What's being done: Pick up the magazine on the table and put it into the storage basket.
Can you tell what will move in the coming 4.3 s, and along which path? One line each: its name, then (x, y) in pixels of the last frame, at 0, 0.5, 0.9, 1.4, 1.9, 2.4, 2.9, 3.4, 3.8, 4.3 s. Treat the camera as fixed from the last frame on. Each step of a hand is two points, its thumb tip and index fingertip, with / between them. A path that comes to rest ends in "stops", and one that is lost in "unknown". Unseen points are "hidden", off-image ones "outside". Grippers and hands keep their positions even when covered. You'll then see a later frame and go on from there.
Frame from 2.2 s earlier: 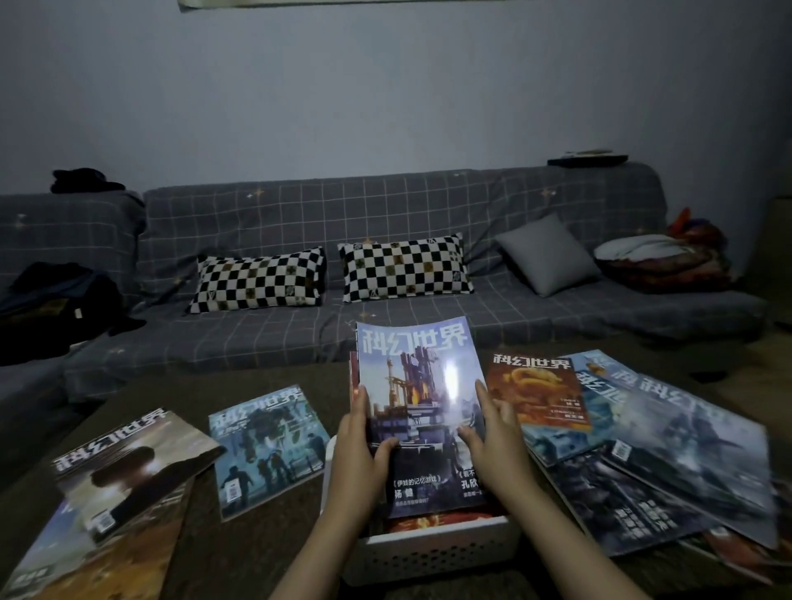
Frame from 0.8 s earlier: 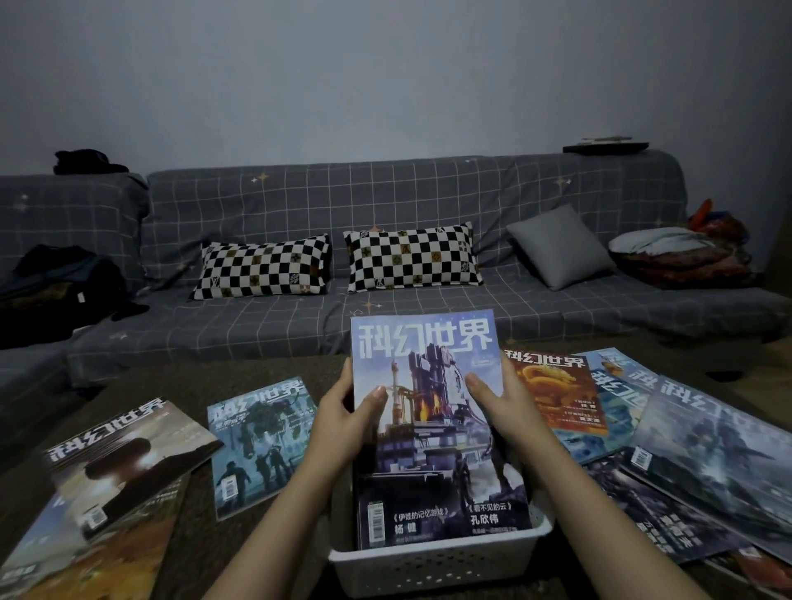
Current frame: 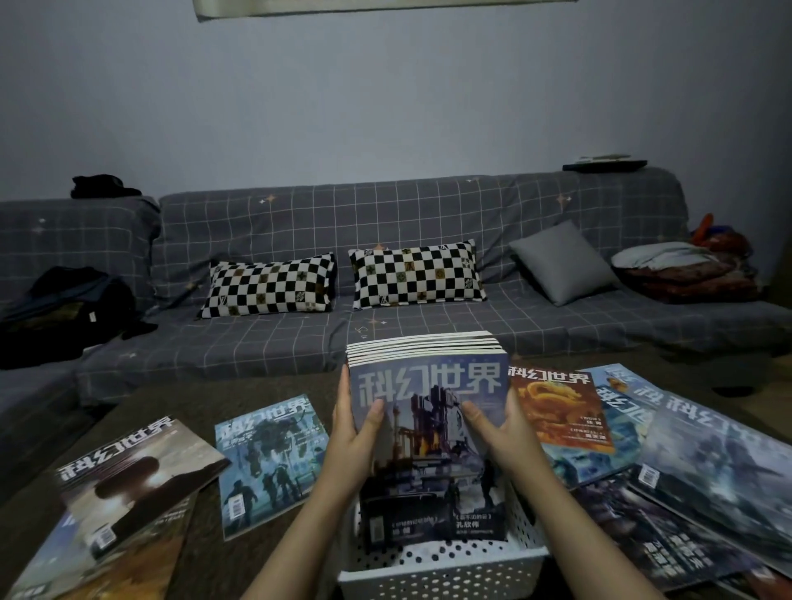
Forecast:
stack of magazines with purple rocket cover: (431, 443) (432, 435) (430, 434) (431, 436) (434, 427) stops
teal magazine with robot cover: (269, 461) (269, 461) (269, 461) (269, 461) (269, 461) (265, 453) (270, 448) (227, 441) (196, 408) (383, 362)
left hand: (386, 397)/(351, 362) (380, 401)/(348, 366) (387, 408)/(351, 372) (399, 438)/(350, 393) (333, 446)/(316, 418) (236, 483)/(226, 483) (254, 488)/(256, 492) (169, 496)/(176, 486) (90, 507)/(100, 482) (286, 456)/(284, 429)
right hand: (460, 403)/(478, 380) (466, 402)/(485, 386) (463, 416)/(474, 408) (461, 431)/(483, 401) (362, 467)/(357, 450) (251, 488)/(271, 456) (260, 483)/(276, 470) (236, 470)/(272, 432) (248, 427)/(270, 375) (440, 384)/(452, 358)

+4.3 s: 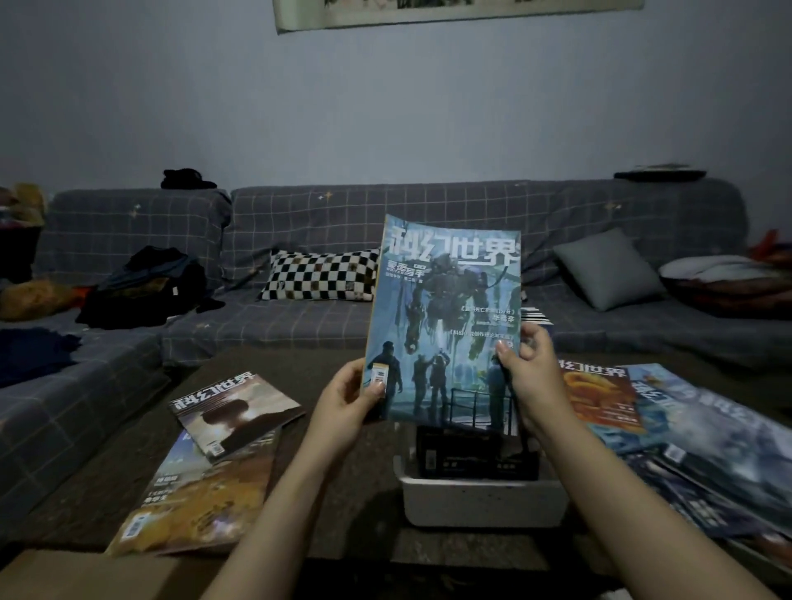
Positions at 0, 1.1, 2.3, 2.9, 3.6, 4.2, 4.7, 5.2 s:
teal magazine with robot cover: (448, 327) (484, 407) (501, 414) (501, 414) (501, 414) (501, 414) (501, 414) hidden
brown magazine with dark sphere cover: (235, 412) (235, 412) (235, 412) (237, 409) (249, 426) (409, 355) (480, 381) (486, 407)
left hand: (380, 380)/(381, 360) (427, 412)/(425, 416) (310, 411)/(304, 401) (236, 425)/(219, 421) (207, 451)/(198, 440) (340, 383)/(337, 372) (436, 396)/(433, 398) (436, 419)/(432, 425)
right hand: (497, 343)/(507, 325) (539, 405)/(547, 398) (345, 394)/(348, 382) (285, 411)/(300, 399) (309, 429)/(308, 432) (457, 358)/(455, 353) (533, 387)/(532, 379) (527, 424)/(539, 418)

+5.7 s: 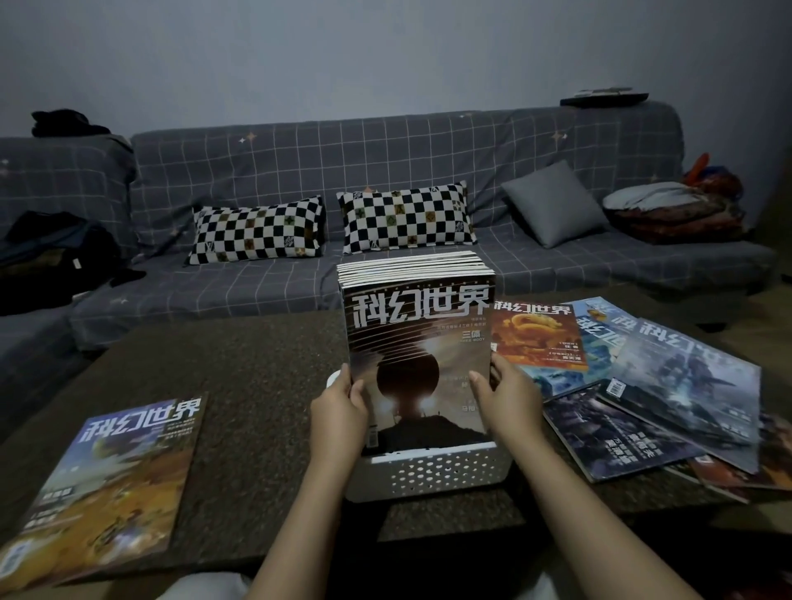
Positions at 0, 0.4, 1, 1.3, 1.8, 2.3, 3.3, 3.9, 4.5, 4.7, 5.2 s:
magazine with yellow desert and blue sky cover: (114, 485) (114, 485) (114, 485) (114, 485) (115, 482) (148, 495) (391, 358) (426, 356) (422, 363) (421, 362) (414, 358)
left hand: (355, 378)/(348, 357) (355, 373)/(359, 354) (334, 373)/(328, 358) (229, 419)/(243, 412) (103, 501)/(91, 493) (96, 511)/(73, 508) (310, 376)/(307, 350) (371, 376)/(353, 358) (367, 384)/(349, 364) (362, 378)/(346, 361) (446, 378)/(435, 351)
right hand: (472, 368)/(481, 354) (472, 365)/(479, 356) (445, 371)/(452, 362) (276, 422)/(277, 410) (156, 495)/(173, 467) (199, 481)/(215, 460) (458, 357)/(465, 344) (477, 365)/(484, 354) (473, 369)/(489, 349) (474, 368)/(489, 350) (514, 365)/(523, 347)

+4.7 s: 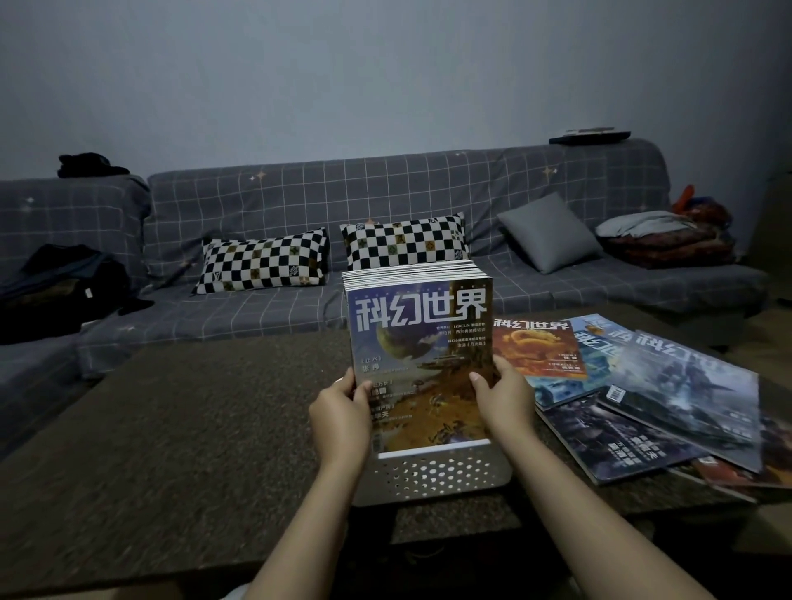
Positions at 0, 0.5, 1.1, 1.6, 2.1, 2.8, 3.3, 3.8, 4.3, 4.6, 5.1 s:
orange magazine with golden dragon cover: (537, 348) (537, 348) (537, 348) (541, 341) (543, 341) (640, 288) (500, 286) (424, 347) (425, 370) stops
left hand: (365, 379)/(350, 365) (446, 372)/(435, 347) (563, 337)/(539, 327) (539, 346)/(496, 337) (537, 355)/(491, 353) (569, 289)/(575, 294) (424, 312)/(421, 300) (361, 372)/(353, 353) (362, 386)/(360, 375) (360, 385)/(361, 375) (383, 379)/(354, 357)
right hand: (474, 369)/(488, 354) (512, 362)/(520, 347) (594, 355)/(595, 345) (566, 354)/(584, 360) (582, 346)/(584, 347) (685, 357)/(691, 348) (567, 333)/(588, 311) (480, 362)/(489, 351) (481, 379)/(498, 346) (480, 373)/(493, 354) (490, 371)/(500, 356)

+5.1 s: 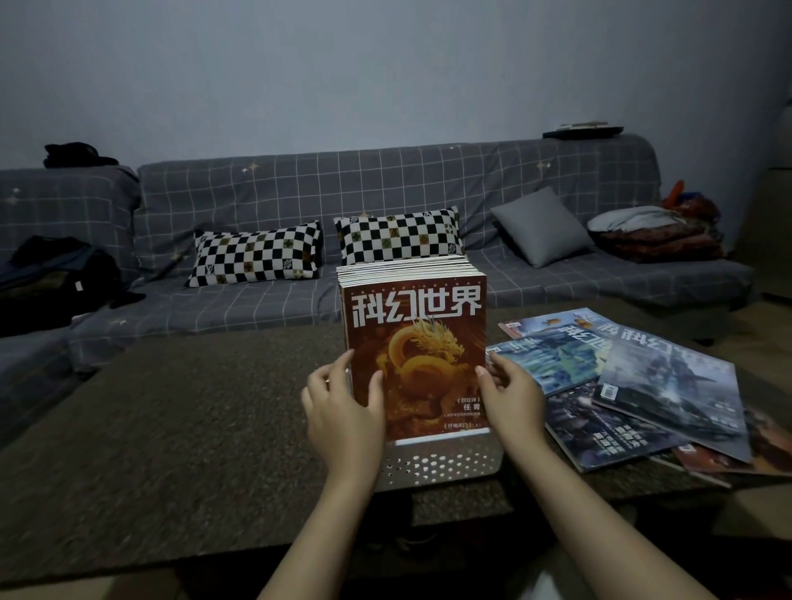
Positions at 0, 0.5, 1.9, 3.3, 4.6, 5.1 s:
grey magazine with spaceship cover: (671, 390) (671, 390) (638, 369) (420, 357) (415, 360) (403, 358)
left hand: (377, 372)/(348, 351) (570, 388)/(560, 363) (577, 387)/(568, 383) (367, 398)/(356, 394) (368, 343)/(345, 323) (424, 359)/(406, 323)
right hand: (481, 365)/(491, 349) (623, 382)/(617, 374) (710, 439)/(721, 423) (474, 383)/(485, 382) (452, 350)/(482, 329) (488, 358)/(497, 336)

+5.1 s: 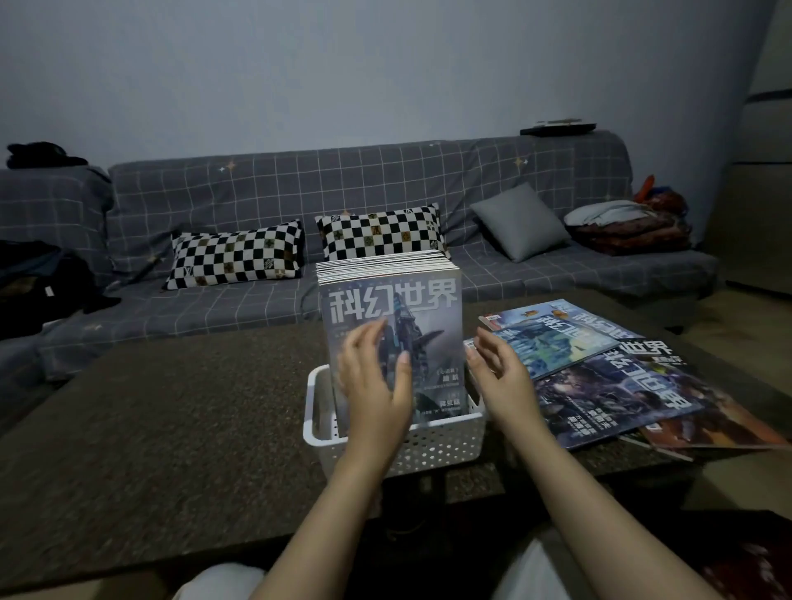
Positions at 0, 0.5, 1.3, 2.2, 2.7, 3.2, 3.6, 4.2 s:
blue-green magazine with waterfall cover: (551, 343) (551, 343) (566, 366) (600, 378) (533, 333) (392, 320) (400, 351) (399, 356)
left hand: (403, 350)/(385, 316) (573, 381)/(561, 358) (574, 374)/(566, 365) (551, 355)/(549, 352) (464, 327)/(462, 319) (338, 334)/(327, 324) (344, 374)/(332, 356) (345, 382)/(334, 365)
right hand: (466, 348)/(475, 326) (604, 392)/(601, 384) (611, 394)/(616, 382) (625, 416)/(636, 415) (584, 355)/(585, 349) (442, 326)/(452, 332) (447, 364)/(465, 351) (446, 368)/(461, 348)

